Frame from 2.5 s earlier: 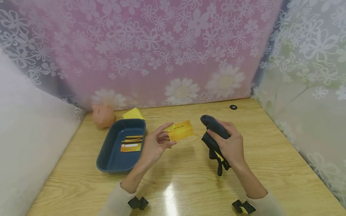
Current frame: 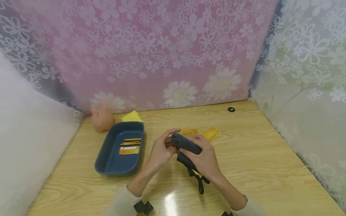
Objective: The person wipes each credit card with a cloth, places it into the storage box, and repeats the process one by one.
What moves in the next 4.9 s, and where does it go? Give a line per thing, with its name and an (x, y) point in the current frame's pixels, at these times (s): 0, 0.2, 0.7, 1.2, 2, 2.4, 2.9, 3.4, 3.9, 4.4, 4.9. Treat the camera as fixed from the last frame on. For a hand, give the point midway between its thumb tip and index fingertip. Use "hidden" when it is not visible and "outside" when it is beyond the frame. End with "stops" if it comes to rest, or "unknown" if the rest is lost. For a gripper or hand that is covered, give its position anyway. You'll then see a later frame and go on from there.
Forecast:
dark folded cloth: (189, 155) (195, 153) (215, 145) (216, 145) (215, 144) (209, 148) (198, 149) (186, 154) (193, 151) (206, 147) (205, 148)
yellow credit card: (187, 136) (185, 137) (184, 137) (178, 136) (183, 136) (183, 136) (182, 135) (185, 134) (182, 136) stops
left hand: (183, 138) (183, 138) (181, 135) (175, 135) (179, 136) (179, 134) (181, 135) (180, 136) (180, 137) (176, 137) (176, 135)
right hand: (186, 143) (191, 140) (212, 129) (214, 129) (213, 129) (207, 133) (195, 135) (181, 142) (190, 138) (203, 133) (202, 133)

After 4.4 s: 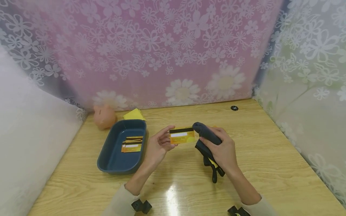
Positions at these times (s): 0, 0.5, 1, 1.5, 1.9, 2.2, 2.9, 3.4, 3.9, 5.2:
dark folded cloth: (209, 146) (208, 147) (188, 153) (189, 152) (199, 149) (208, 146) (204, 148) (186, 154) (197, 151) (224, 146)
yellow credit card: (182, 135) (182, 134) (184, 132) (184, 132) (182, 136) (183, 135) (182, 134) (186, 133) (182, 136) (128, 129)
left hand: (179, 136) (178, 134) (179, 134) (181, 135) (180, 136) (179, 135) (179, 133) (181, 134) (180, 135) (126, 131)
right hand: (206, 132) (204, 133) (184, 140) (185, 139) (196, 135) (205, 131) (201, 134) (183, 141) (194, 137) (221, 131)

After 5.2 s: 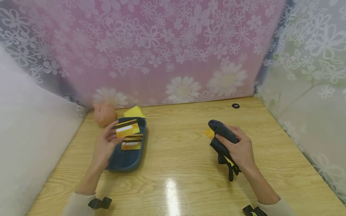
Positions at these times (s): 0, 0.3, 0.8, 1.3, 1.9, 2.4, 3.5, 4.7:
dark folded cloth: (224, 145) (225, 144) (224, 145) (225, 145) (232, 143) (241, 144) (242, 144) (229, 144)
yellow credit card: (127, 128) (130, 139) (132, 143) stops
yellow credit card: (211, 133) (211, 133) (211, 133) (211, 133) (211, 133) (211, 133) (215, 132) (203, 126)
left hand: (126, 129) (128, 138) (130, 142) (129, 137) (146, 125) (189, 124) (214, 132) (201, 125)
right hand: (222, 130) (222, 130) (222, 130) (223, 130) (231, 129) (242, 129) (244, 129) (229, 129)

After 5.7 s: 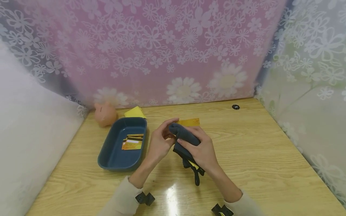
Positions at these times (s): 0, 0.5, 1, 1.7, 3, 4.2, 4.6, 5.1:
dark folded cloth: (186, 147) (193, 147) (206, 143) (197, 148) (204, 145) (188, 152) (189, 150) (202, 146)
yellow credit card: (189, 125) (185, 130) (181, 130) (181, 130) (183, 133) (184, 131) (185, 131) (182, 133)
right hand: (183, 134) (190, 134) (204, 128) (195, 134) (201, 131) (185, 139) (185, 138) (200, 132)

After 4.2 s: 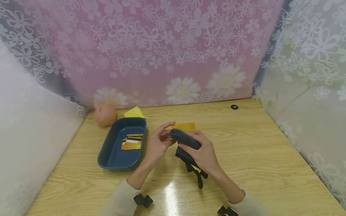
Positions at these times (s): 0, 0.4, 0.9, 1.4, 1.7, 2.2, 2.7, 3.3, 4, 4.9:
dark folded cloth: (188, 151) (188, 150) (202, 145) (212, 142) (211, 142) (210, 142) (211, 141) (201, 145) (186, 151) (207, 143)
right hand: (185, 138) (184, 137) (199, 131) (210, 127) (210, 127) (209, 127) (209, 126) (199, 130) (182, 137) (205, 129)

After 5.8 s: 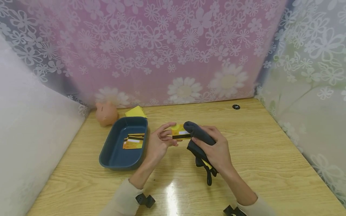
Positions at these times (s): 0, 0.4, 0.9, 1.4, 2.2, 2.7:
dark folded cloth: (200, 146) (187, 152) (196, 149) (214, 144) (199, 148) (185, 152)
right hand: (198, 132) (184, 138) (193, 135) (211, 129) (196, 134) (181, 139)

